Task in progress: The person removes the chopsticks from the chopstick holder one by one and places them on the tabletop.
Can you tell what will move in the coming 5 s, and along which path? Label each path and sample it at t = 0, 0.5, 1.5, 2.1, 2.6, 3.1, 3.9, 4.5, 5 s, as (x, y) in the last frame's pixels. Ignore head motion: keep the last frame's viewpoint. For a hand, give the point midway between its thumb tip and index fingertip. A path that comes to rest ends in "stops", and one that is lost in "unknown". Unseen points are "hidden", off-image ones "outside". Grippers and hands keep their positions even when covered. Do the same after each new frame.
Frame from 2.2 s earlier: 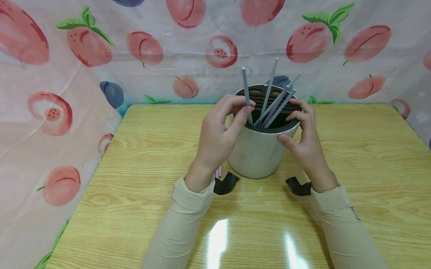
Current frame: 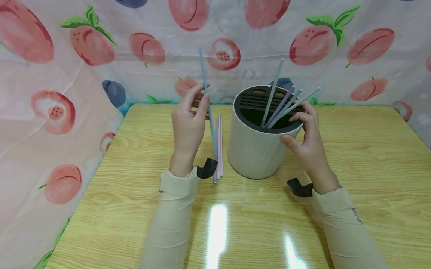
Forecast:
blue chopstick: (208, 103) (208, 116) (209, 135) (209, 139) (211, 142) (214, 149) (215, 150) (211, 133) (211, 133)
left hand: (210, 91) (210, 102) (211, 119) (214, 125) (213, 125) (217, 133) (218, 129) (232, 109) (249, 109)

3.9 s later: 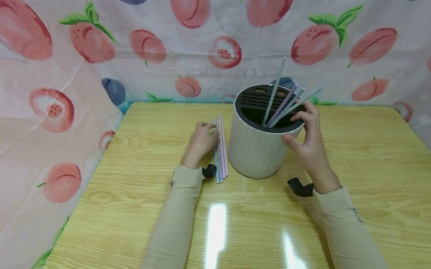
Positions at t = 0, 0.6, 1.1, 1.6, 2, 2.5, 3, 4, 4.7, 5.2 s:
blue chopstick: (287, 108) (287, 108) (287, 108) (287, 108) (281, 102) (267, 99) (251, 96) (239, 92) (196, 87) (168, 81)
purple chopstick: (281, 105) (281, 105) (281, 105) (281, 105) (276, 106) (260, 104) (248, 96) (252, 90) (290, 107) (290, 107)
left hand: (219, 128) (233, 108) (251, 109) (275, 123) (271, 127) (266, 124) (260, 110) (249, 103) (211, 88) (182, 78)

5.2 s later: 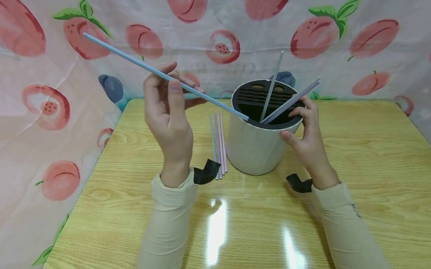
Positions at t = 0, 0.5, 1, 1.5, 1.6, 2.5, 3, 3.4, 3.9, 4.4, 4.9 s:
blue chopstick: (166, 76) (183, 79) (203, 95) (206, 111) (207, 116) (206, 137) (208, 145) (210, 144) (209, 145) (209, 138) (209, 138)
left hand: (179, 73) (191, 75) (204, 80) (205, 89) (205, 93) (206, 115) (210, 125) (212, 126) (213, 127) (228, 111) (234, 97)

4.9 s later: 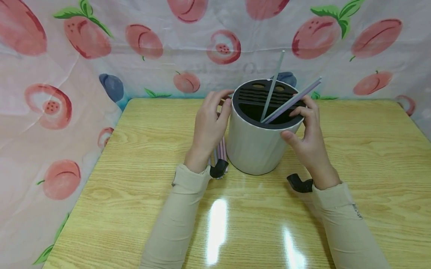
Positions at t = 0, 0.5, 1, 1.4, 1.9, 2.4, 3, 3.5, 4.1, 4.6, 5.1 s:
purple chopstick: (292, 102) (292, 102) (298, 107) (288, 106) (277, 105) (270, 101) (252, 94) (232, 88) (171, 79) (174, 81) (201, 98)
left hand: (234, 97) (269, 112) (281, 124) (275, 125) (270, 127) (268, 121) (258, 107) (240, 93) (179, 75) (180, 77) (204, 89)

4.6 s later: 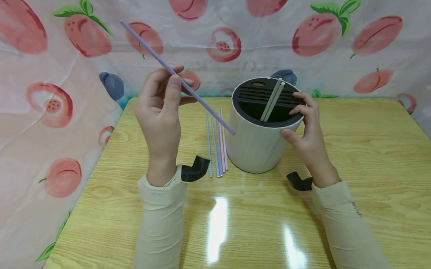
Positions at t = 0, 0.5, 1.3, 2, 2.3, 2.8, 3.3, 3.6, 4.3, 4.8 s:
purple chopstick: (178, 78) (200, 96) (205, 122) (205, 133) (206, 138) (205, 140) stops
left hand: (183, 74) (205, 87) (205, 106) (204, 115) (206, 121) (206, 124) (207, 126) (210, 117) (226, 100) (242, 101)

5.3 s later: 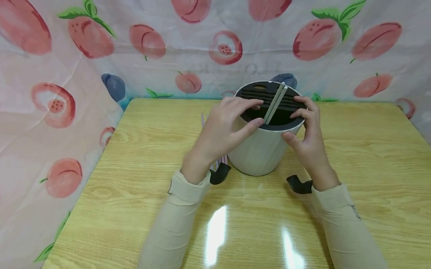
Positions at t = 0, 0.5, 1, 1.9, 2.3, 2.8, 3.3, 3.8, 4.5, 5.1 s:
pale green chopstick: (273, 102) (271, 97) (253, 93) (192, 75) (168, 69) (172, 67) (194, 77) (205, 101) (200, 122) (199, 136)
left hand: (263, 113) (267, 121) (261, 113) (211, 83) (192, 75) (193, 76) (204, 83) (209, 97) (202, 110) (200, 121)

